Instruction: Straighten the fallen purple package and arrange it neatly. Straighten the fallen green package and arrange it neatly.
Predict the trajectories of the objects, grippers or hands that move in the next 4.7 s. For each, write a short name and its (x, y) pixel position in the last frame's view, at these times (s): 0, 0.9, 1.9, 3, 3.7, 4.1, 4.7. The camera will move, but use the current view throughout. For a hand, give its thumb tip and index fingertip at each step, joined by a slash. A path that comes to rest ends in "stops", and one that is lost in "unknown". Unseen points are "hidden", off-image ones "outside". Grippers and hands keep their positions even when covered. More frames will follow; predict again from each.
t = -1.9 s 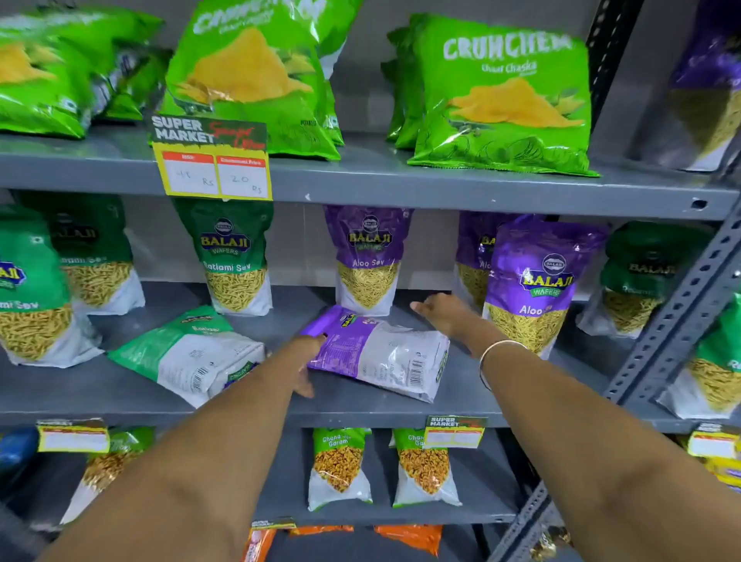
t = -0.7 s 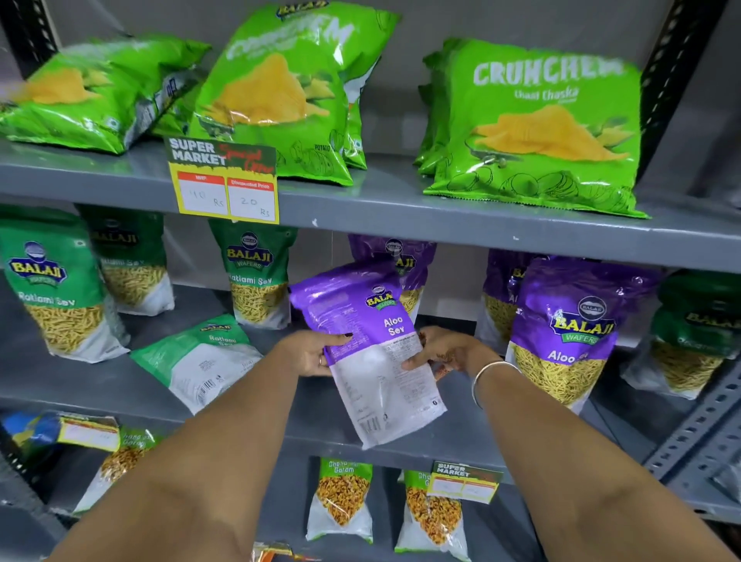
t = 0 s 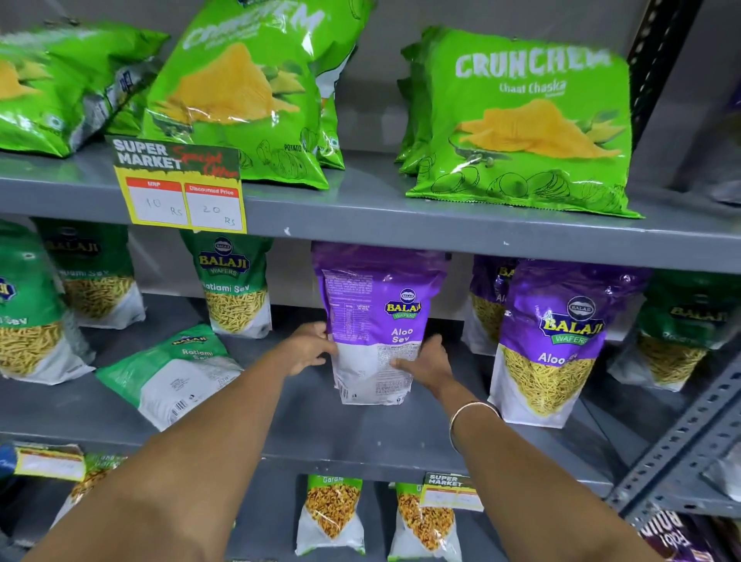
purple Balaji Aloo Sev pouch: (375, 324) (374, 326) (375, 323) (408, 324) stops
green Balaji Ratlami Sev pouch: (173, 375) (173, 375) (173, 375) (187, 387) (163, 375) (164, 326) (209, 316)
left hand: (339, 353)/(345, 338) (352, 367)/(351, 340) (357, 367)/(348, 341) (148, 369)/(140, 380) (144, 377)/(132, 386) (138, 333)/(130, 322) (162, 357)/(178, 338)
right hand: (392, 363)/(421, 348) (392, 386)/(393, 354) (391, 370)/(397, 344) (227, 353)/(231, 366) (196, 382)/(212, 382) (188, 364)/(215, 350) (220, 364)/(261, 350)

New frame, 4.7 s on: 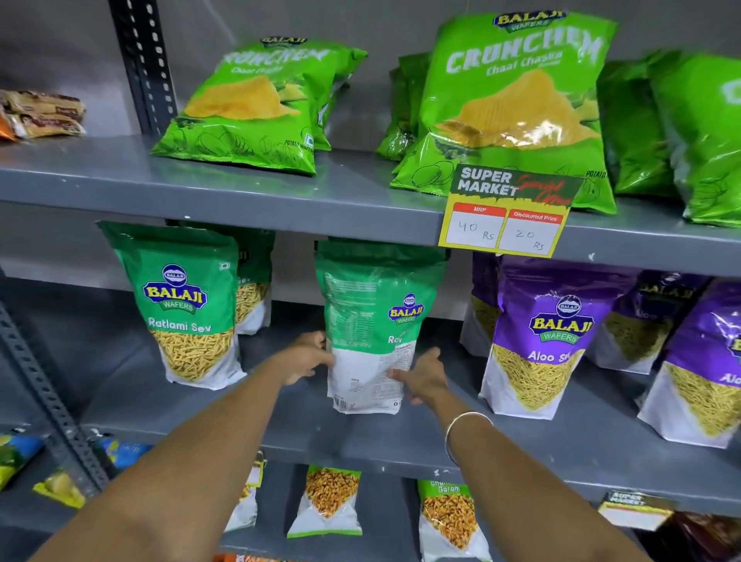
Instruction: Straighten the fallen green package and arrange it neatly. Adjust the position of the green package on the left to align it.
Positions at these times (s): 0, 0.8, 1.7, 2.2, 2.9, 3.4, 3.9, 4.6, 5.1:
green Balaji Ratlami Sev pouch: (374, 327) (373, 342) (377, 325) stops
green Balaji Ratlami Sev pouch: (182, 306) (182, 306) (182, 306) (182, 306) (182, 306) (182, 306) (202, 304) (172, 328) (161, 333)
left hand: (337, 366)/(342, 348) (357, 366)/(344, 349) (344, 373)/(329, 343) (345, 371)/(332, 350) (327, 381)/(314, 369) (165, 388)/(144, 382) (181, 369)/(185, 347) (153, 400)/(156, 368) (146, 406)/(154, 372)
right hand: (387, 375)/(418, 361) (373, 384)/(388, 351) (398, 374)/(404, 337) (379, 383)/(385, 348) (392, 399)/(405, 400) (238, 386)/(263, 360) (195, 372)/(222, 343) (171, 406)/(203, 369) (166, 410)/(198, 380)

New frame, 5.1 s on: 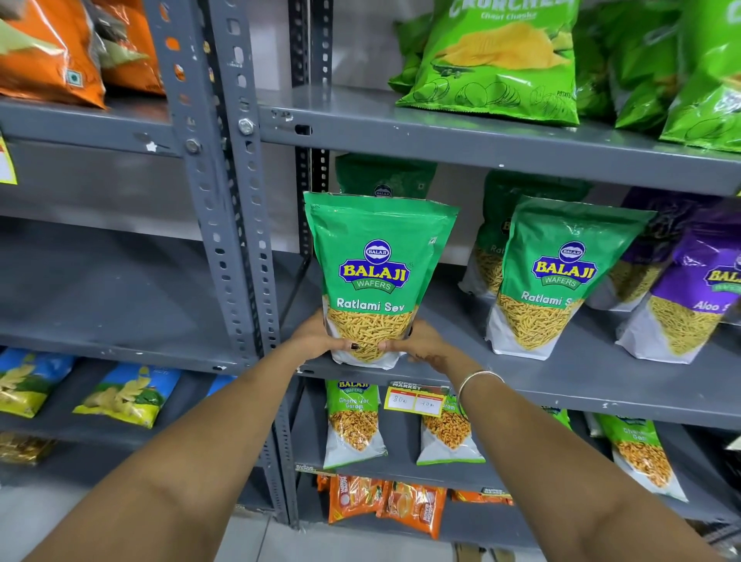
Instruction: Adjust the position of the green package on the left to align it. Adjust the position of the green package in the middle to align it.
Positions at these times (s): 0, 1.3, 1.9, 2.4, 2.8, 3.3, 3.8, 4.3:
green Balaji Ratlami Sev pouch: (553, 278) (553, 278) (548, 277) (556, 292) (562, 303) stops
green Balaji Ratlami Sev pouch: (374, 280) (357, 289) stops
left hand: (353, 347)/(339, 318) (359, 371)/(324, 360) (518, 332)/(488, 306) (529, 349)/(494, 324) (533, 360)/(501, 332) (529, 357)/(497, 331) (544, 341)/(488, 302) (681, 362)/(649, 321)
right hand: (380, 349)/(387, 325) (435, 356)/(447, 343) (559, 336)/(560, 307) (560, 359)/(549, 328) (565, 370)/(556, 340) (567, 367)/(557, 337) (579, 359)/(579, 332) (719, 376)/(728, 378)

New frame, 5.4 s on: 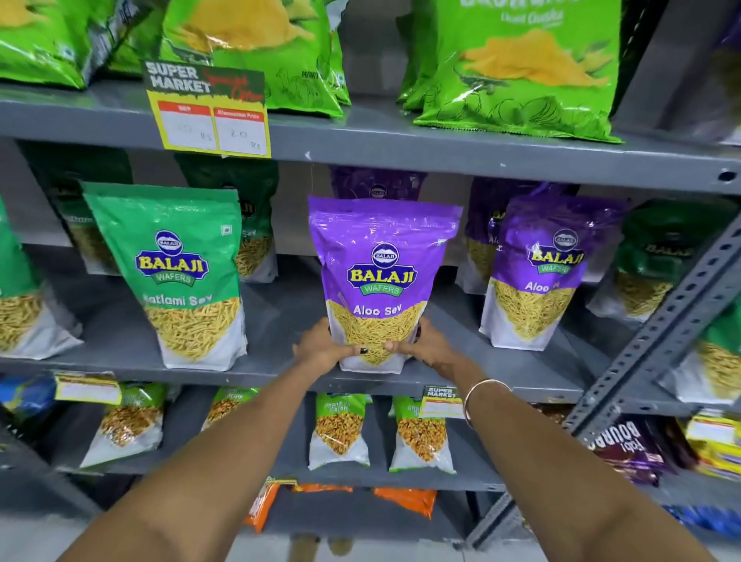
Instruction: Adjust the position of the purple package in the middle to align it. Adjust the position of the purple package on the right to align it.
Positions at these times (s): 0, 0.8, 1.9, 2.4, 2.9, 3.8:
purple Balaji Aloo Sev pouch: (544, 272) (544, 272) (526, 274) (533, 284) (542, 295) (548, 298)
left hand: (368, 348)/(340, 330) (361, 348)/(336, 329) (511, 328)/(478, 303) (513, 344)/(493, 331) (524, 357)/(493, 342) (525, 342)/(482, 313)
right hand: (384, 347)/(399, 320) (383, 348)/(399, 324) (539, 314)/(552, 306) (549, 336)/(557, 325) (560, 351)/(554, 341) (558, 337)/(586, 318)

